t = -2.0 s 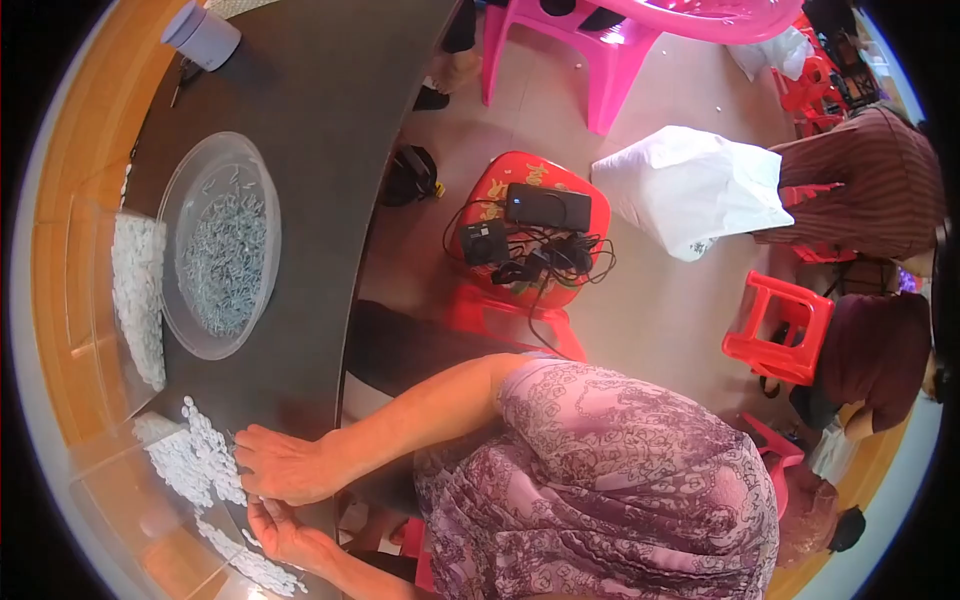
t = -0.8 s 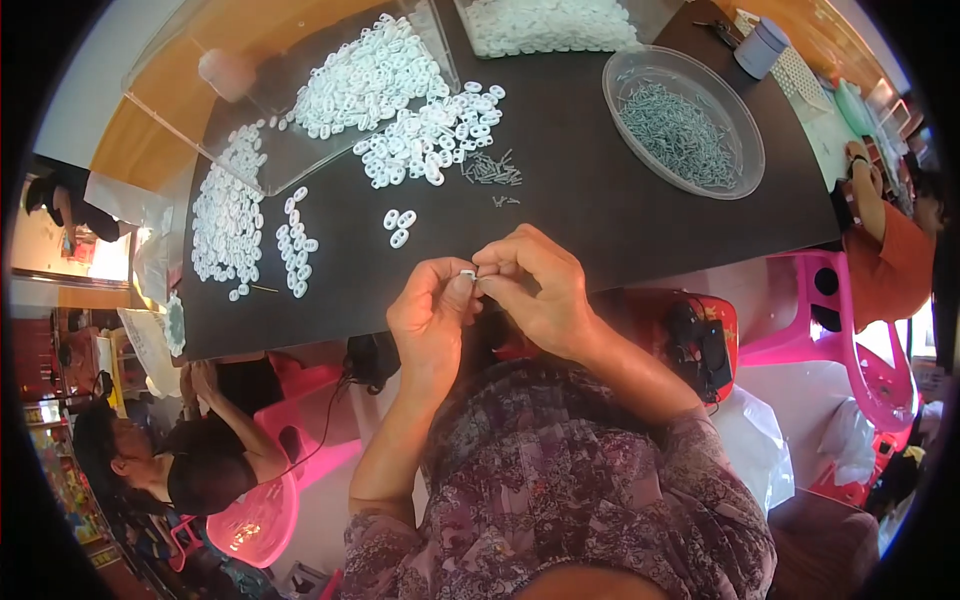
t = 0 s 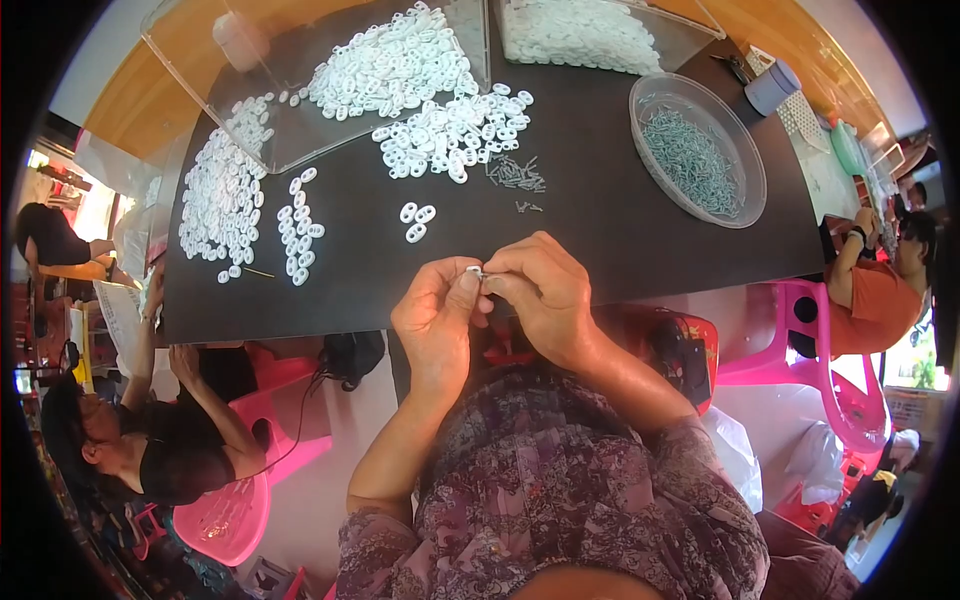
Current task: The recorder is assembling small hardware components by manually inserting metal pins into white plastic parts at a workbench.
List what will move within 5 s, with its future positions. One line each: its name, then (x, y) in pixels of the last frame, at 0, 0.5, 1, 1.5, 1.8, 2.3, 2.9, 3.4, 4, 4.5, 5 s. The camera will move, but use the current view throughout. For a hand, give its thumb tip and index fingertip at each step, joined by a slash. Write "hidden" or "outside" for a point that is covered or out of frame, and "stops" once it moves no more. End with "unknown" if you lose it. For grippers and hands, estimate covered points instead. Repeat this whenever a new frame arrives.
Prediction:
white oval plastic part: (473, 270) (465, 278) (422, 282) (370, 279) (378, 268) (398, 254) (461, 268) (472, 273) (456, 273) (459, 275) (469, 287)
small metal pin: (483, 274) (473, 279) (436, 283) hidden hidden hidden (471, 273) (482, 279) (470, 276) stops
white oval plastic part: (425, 214) (425, 214) (425, 214) hidden hidden hidden (509, 270) (509, 261) (501, 259) (497, 263) (487, 261)
left hand: (473, 269)/(478, 269) (463, 280)/(471, 276) (415, 283)/(422, 274) (368, 278)/(372, 267) (379, 268)/(384, 259) (393, 257)/(395, 242) (458, 266)/(462, 261) (467, 270)/(478, 269) (451, 272)/(461, 269) (451, 276)/(454, 267) (453, 281)/(454, 274)
right hand: (495, 279)/(498, 270) (484, 281)/(486, 282) (442, 222)/(431, 206) (402, 241)/(415, 227) (405, 242)/(421, 216) (435, 280)/(460, 263) (510, 275)/(503, 256) (513, 267)/(510, 245) (514, 260)/(513, 250) (510, 266)/(506, 243) (499, 264)/(492, 253)

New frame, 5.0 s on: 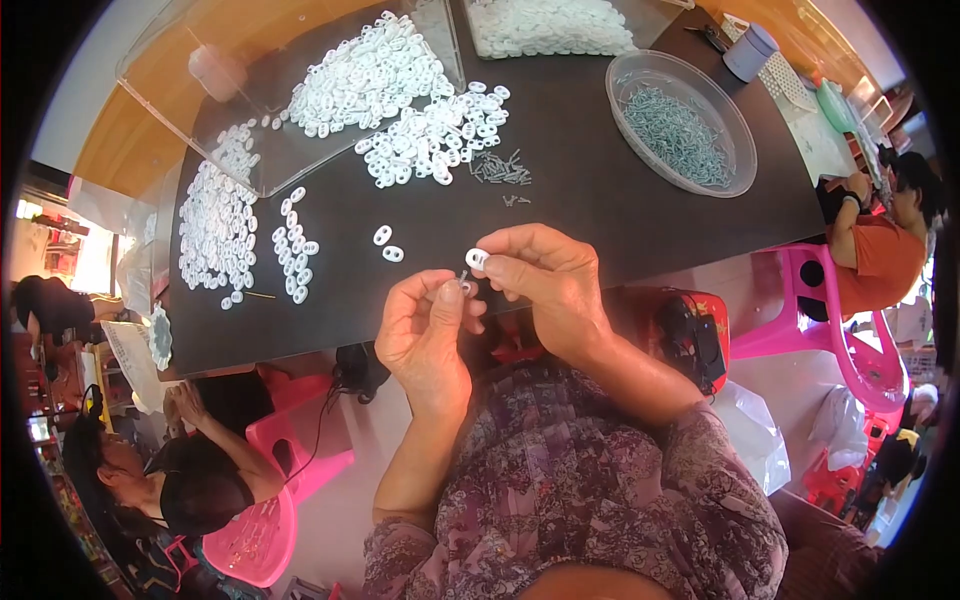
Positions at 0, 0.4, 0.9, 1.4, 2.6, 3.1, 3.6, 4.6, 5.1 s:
white oval plastic part: (463, 286) (467, 289) (467, 289) (467, 291) (457, 290) (461, 294) (465, 299) (455, 307) (454, 308)
white oval plastic part: (477, 258) (471, 264) (467, 269) (465, 271) (451, 278) (456, 280) (460, 287) (453, 298) (452, 302)
left hand: (447, 282)/(448, 275) (455, 284)/(453, 279) (453, 286)/(452, 282) (453, 287)/(452, 283) (444, 283)/(441, 262) (439, 286)/(441, 264) (446, 298)/(445, 272) (438, 314)/(444, 289) (434, 309)/(441, 293)
right hand: (490, 260)/(483, 250) (485, 263)/(479, 255) (480, 271)/(476, 260) (479, 275)/(475, 265) (465, 296)/(462, 277) (468, 298)/(463, 269) (471, 305)/(468, 272) (467, 308)/(463, 288) (462, 306)/(456, 288)

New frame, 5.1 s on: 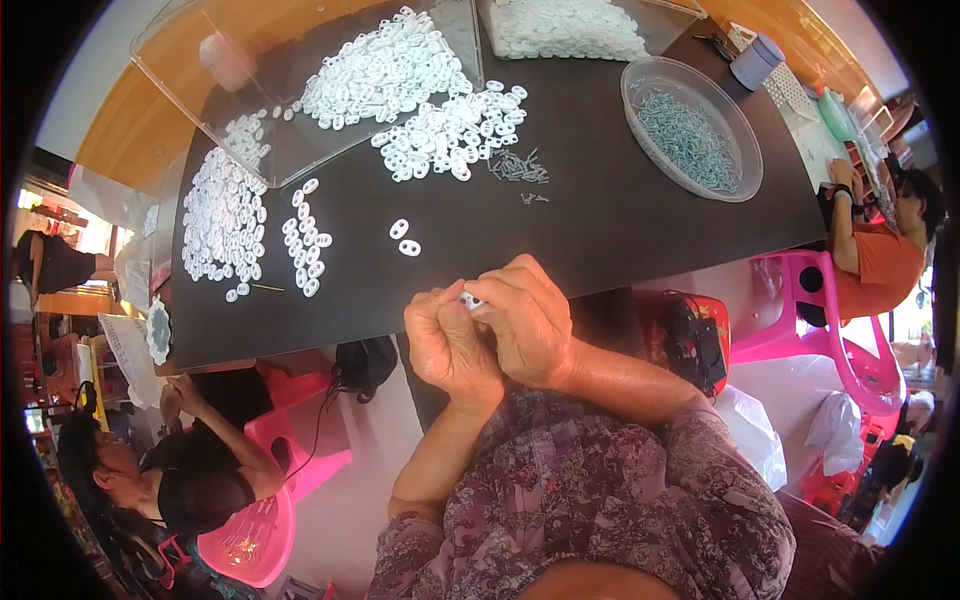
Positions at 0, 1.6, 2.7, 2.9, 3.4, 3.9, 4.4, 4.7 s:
white oval plastic part: (410, 247) (424, 244) (428, 239) stops
small metal pin: hidden hidden (533, 198) (520, 209) (517, 211) (521, 196) (537, 189) (536, 191)
left hand: (453, 305)/(459, 290) (418, 254)/(422, 237) (472, 201)/(486, 176) (515, 219)/(512, 208) (513, 210)/(512, 225) (491, 213)/(491, 204) (400, 200)/(405, 188) (424, 183)/(433, 171)
right hand: (480, 303)/(477, 284) (553, 203)/(552, 200) (542, 201)/(551, 199) (531, 214)/(532, 211) (527, 210)/(525, 215) (530, 198)/(529, 190) (548, 200)/(544, 186) (546, 200)/(545, 187)

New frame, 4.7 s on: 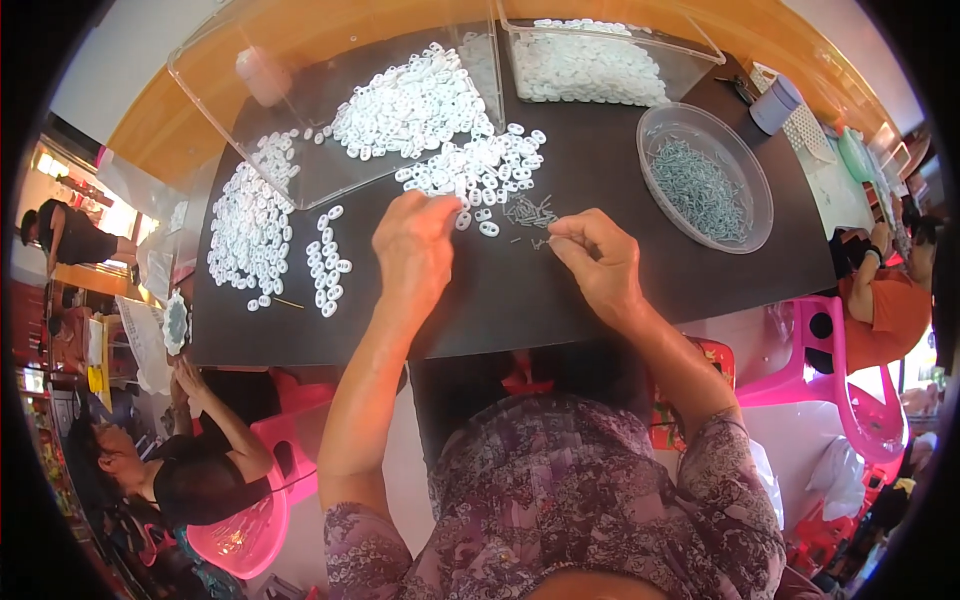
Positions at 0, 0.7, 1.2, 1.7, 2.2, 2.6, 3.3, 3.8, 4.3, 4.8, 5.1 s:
small metal pin: (547, 234) (546, 238) (540, 240) (507, 284) (497, 299) (492, 301) (486, 308) (480, 311) (478, 318) (463, 318) (465, 314)
white oval plastic part: hidden hidden (479, 230) (487, 287) (486, 302) (483, 303) (478, 308) (472, 312) (472, 319) (453, 319) (457, 317)
left hand: (442, 219)/(451, 208) (487, 209)/(489, 208) (475, 220)/(481, 231) (486, 287)/(490, 287) (485, 302)/(490, 299) (483, 304)/(488, 300) (479, 309)/(484, 310) (471, 315)/(476, 309) (472, 320)/(478, 319) (450, 321)/(453, 312) (451, 317)/(455, 313)
right hand: (557, 244)/(556, 232) (556, 247)/(556, 235) (556, 244)/(552, 233) (520, 288)/(517, 276) (509, 298)/(509, 288) (504, 301)/(503, 293) (498, 304)/(496, 306) (494, 305)/(492, 304) (484, 315)/(493, 319) (406, 579)/(358, 597) outside

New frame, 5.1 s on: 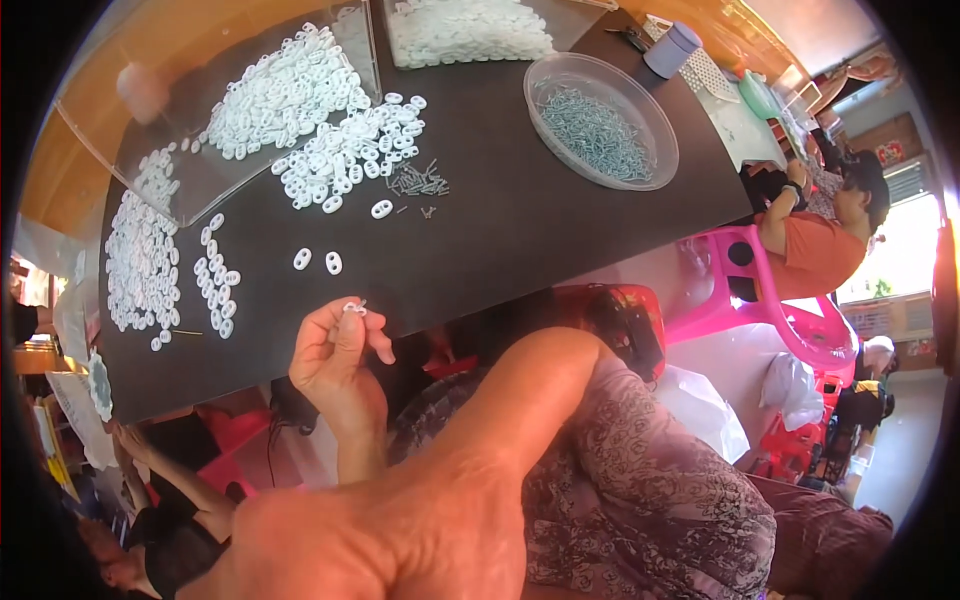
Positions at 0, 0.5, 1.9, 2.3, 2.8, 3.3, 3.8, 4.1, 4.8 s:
white oval plastic part: (381, 208) (381, 208) (372, 259) (366, 277) (363, 283) (359, 293) (360, 297) (359, 299) (361, 308)
left hand: (347, 311)/(351, 306) (343, 310)/(348, 303) (345, 304)/(344, 288) (350, 304)/(351, 293) (350, 304)/(348, 298) (352, 306)/(344, 286) (351, 303)/(347, 284) (346, 307)/(342, 285) (350, 321)/(345, 298)

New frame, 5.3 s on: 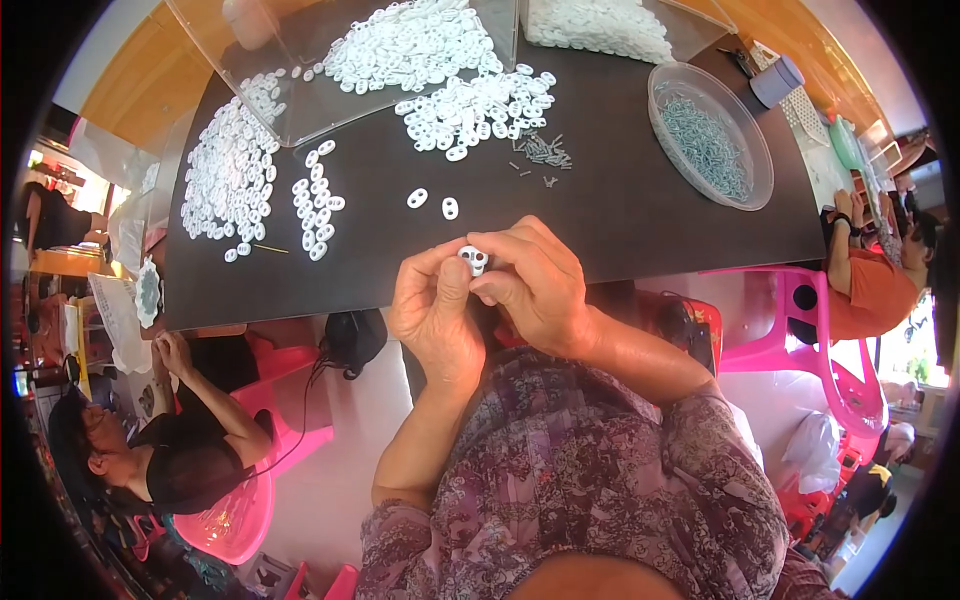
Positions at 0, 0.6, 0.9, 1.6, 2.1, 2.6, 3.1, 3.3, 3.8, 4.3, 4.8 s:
white oval plastic part: (475, 267) (476, 281) (478, 288) (494, 314) (495, 300) (489, 275) (476, 285) (467, 273) (551, 146) hidden hidden
white oval plastic part: (473, 256) (473, 271) (478, 279) (494, 306) (495, 293) (488, 266) (476, 276) (467, 269) (553, 142) hidden hidden
left hand: (454, 265)/(458, 250) (452, 281)/(458, 262) (458, 291)/(461, 271) (470, 321)/(476, 297) (474, 305)/(478, 287) (462, 277)/(469, 260) (458, 290)/(462, 275) (451, 279)/(458, 269) (431, 263)/(413, 228) (412, 236)/(403, 222) (452, 217)/(445, 207)
right hand: (481, 270)/(478, 236) (467, 289)/(481, 257) (477, 292)/(486, 259) (480, 319)/(499, 290) (486, 295)/(499, 278) (483, 282)/(493, 246) (470, 288)/(479, 262) (467, 277)/(472, 254) (562, 154)/(564, 142) outside (576, 118)/(570, 109)

